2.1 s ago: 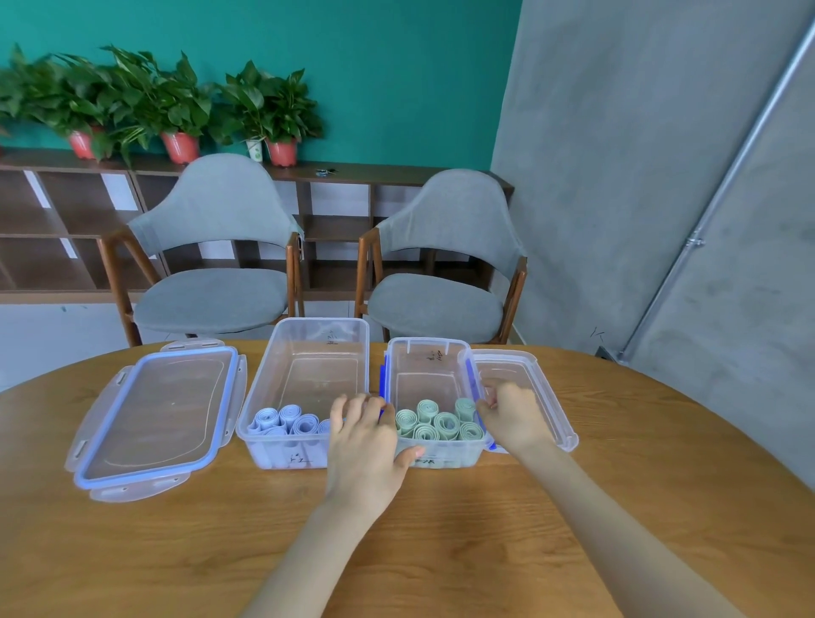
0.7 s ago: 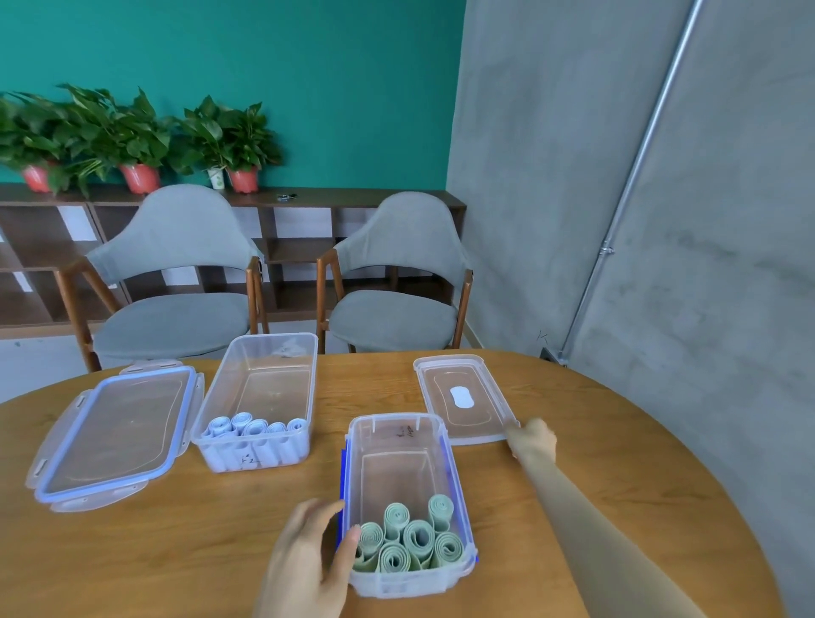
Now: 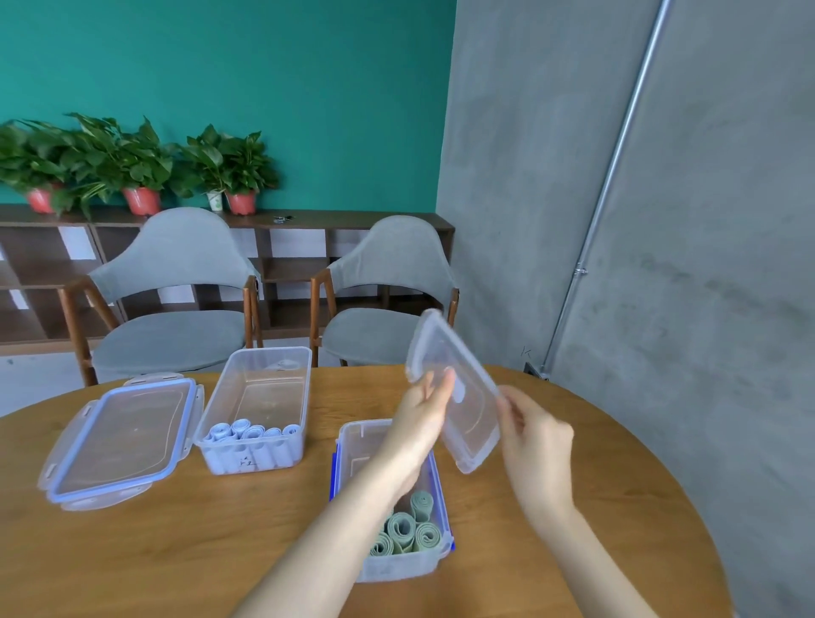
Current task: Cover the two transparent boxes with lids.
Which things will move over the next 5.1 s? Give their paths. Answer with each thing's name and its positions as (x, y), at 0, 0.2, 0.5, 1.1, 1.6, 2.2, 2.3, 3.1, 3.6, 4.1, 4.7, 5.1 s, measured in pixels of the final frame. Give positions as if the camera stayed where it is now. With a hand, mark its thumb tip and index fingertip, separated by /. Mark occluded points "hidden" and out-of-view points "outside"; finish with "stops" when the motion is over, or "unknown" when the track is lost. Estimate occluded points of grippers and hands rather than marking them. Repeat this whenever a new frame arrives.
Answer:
clear lid with blue label: (455, 390) (408, 395) (389, 454) (385, 471) (386, 479) (386, 479) (385, 479) (385, 482) (385, 483) (387, 483) (385, 482) (386, 470)
left hand: (457, 371)/(439, 365) (449, 393)/(415, 383) (359, 468)/(347, 423) (342, 469)/(334, 448) (337, 487)/(351, 459) (341, 489)/(350, 464) (346, 489)/(346, 464) (349, 496)/(339, 467) (351, 502)/(334, 487) (348, 504)/(357, 487) (346, 502)/(351, 500) (347, 489)/(353, 478)
right hand: (505, 398)/(494, 398) (452, 454)/(444, 443) (410, 499)/(418, 457) (424, 490)/(434, 460) (428, 485)/(432, 476) (425, 485)/(426, 469) (423, 479)/(425, 465) (416, 478)/(430, 445) (414, 479)/(426, 438) (407, 481)/(434, 492) (422, 473)/(431, 464) (423, 461)/(431, 456)

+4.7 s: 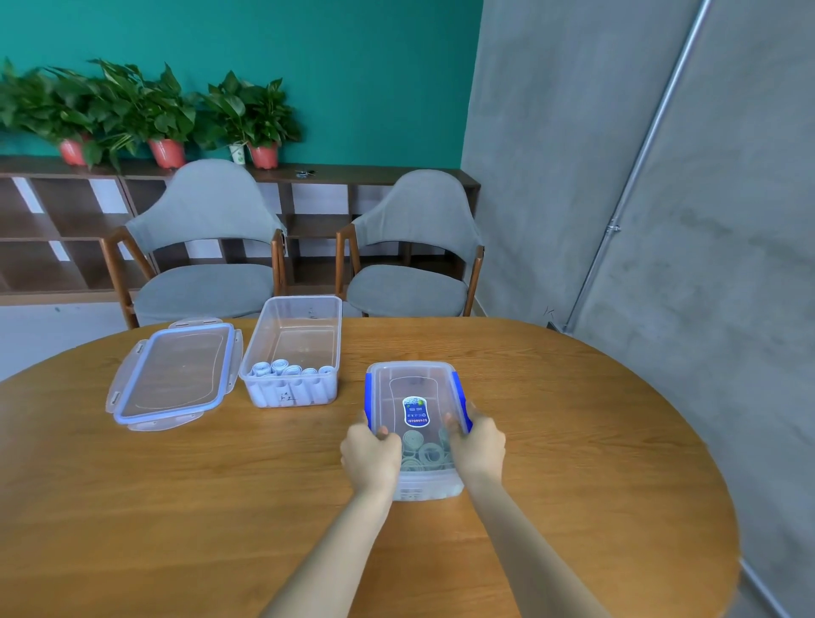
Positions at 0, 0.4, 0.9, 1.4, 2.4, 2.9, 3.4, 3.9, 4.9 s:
clear box with dark blue latches: (418, 442) (418, 432) (415, 382) stops
clear lid with blue label: (416, 418) (417, 408) (413, 362) stops
large clear box with blue paper rolls: (294, 350) (294, 350) (294, 350) (295, 348) hidden hidden (283, 459) stops
clear lid with light blue rim: (176, 373) (176, 373) (176, 373) (176, 373) hidden hidden hidden (195, 385) (300, 429)
left hand: (380, 433)/(385, 431) (381, 422)/(386, 413) (381, 359)/(378, 367) (238, 355)/(236, 349) unknown
right hand: (451, 412)/(458, 405) (451, 402)/(458, 399) (443, 359)/(448, 369) (341, 353)/(341, 357) unknown

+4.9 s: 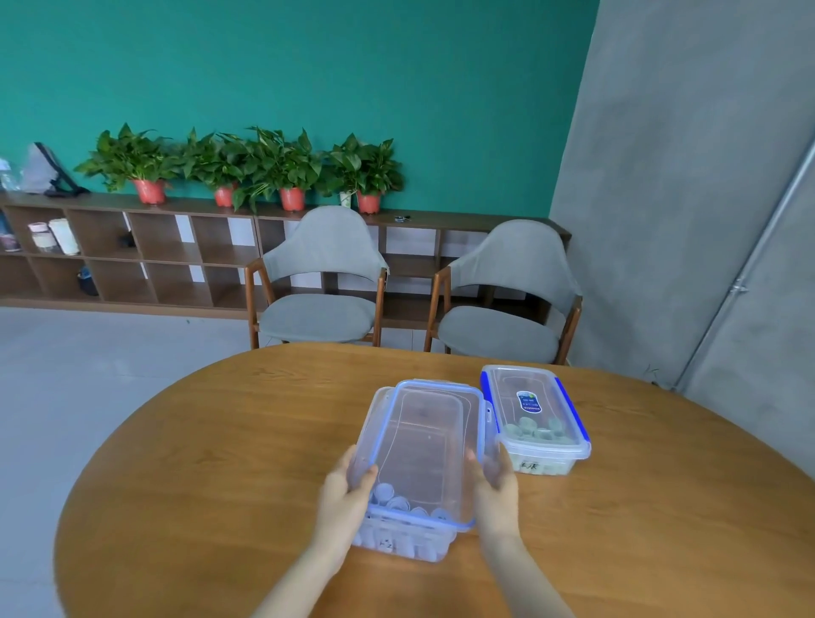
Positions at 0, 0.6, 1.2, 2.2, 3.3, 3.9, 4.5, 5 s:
clear lid with light blue rim: (425, 454) (411, 446) (410, 452) stops
left hand: (374, 468)/(368, 441) (360, 459)/(355, 439) (356, 456)/(351, 439) (364, 448)/(355, 420) (367, 448)/(371, 436) (370, 424)/(377, 390) (372, 412)/(367, 400) (372, 432)/(377, 435)
right hand: (466, 448)/(492, 430) (453, 443)/(464, 423) (452, 446)/(474, 429) (435, 451)/(466, 427) (428, 449)/(452, 445) (438, 427)/(469, 406) (433, 419)/(454, 416) (433, 417)/(465, 412)

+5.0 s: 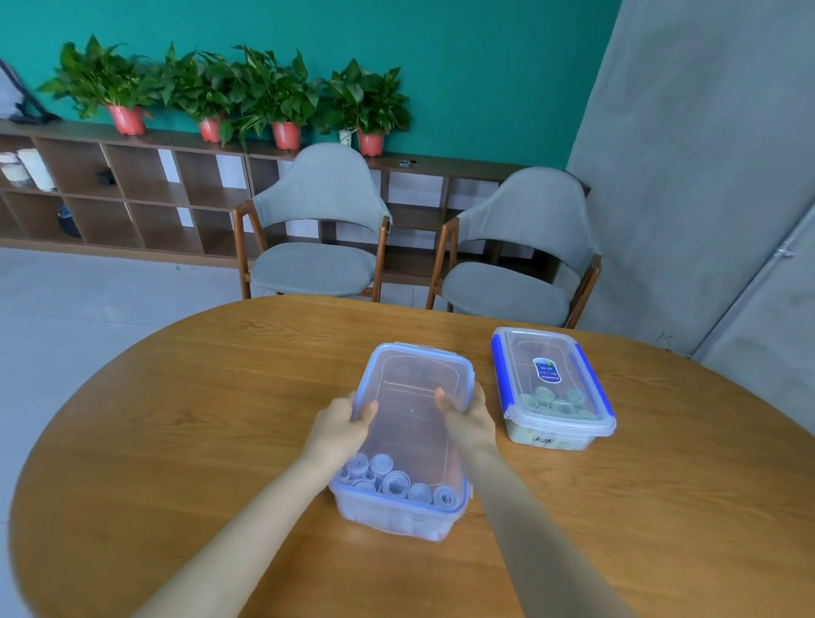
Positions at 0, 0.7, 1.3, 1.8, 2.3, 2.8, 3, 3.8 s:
large clear box with blue paper rolls: (406, 447) (411, 451) (406, 452) (389, 444) (385, 434) (384, 426) (380, 424) (417, 380)
clear lid with light blue rim: (407, 424) (413, 426) (408, 427) (390, 425) (382, 416) (382, 409) (379, 408) (420, 361)
left hand: (372, 399)/(376, 402) (346, 423)/(350, 417) (386, 484)/(323, 446) (354, 464)/(282, 445) (349, 447)/(303, 423) (339, 430)/(304, 404) (339, 430)/(276, 384) (422, 413)/(378, 395)
right hand: (440, 385)/(475, 380) (448, 448)/(464, 440) (444, 452)/(483, 432) (446, 379)/(471, 349) (426, 374)/(437, 372) (426, 368)/(435, 366) (436, 374)/(476, 348) (466, 406)/(468, 358)

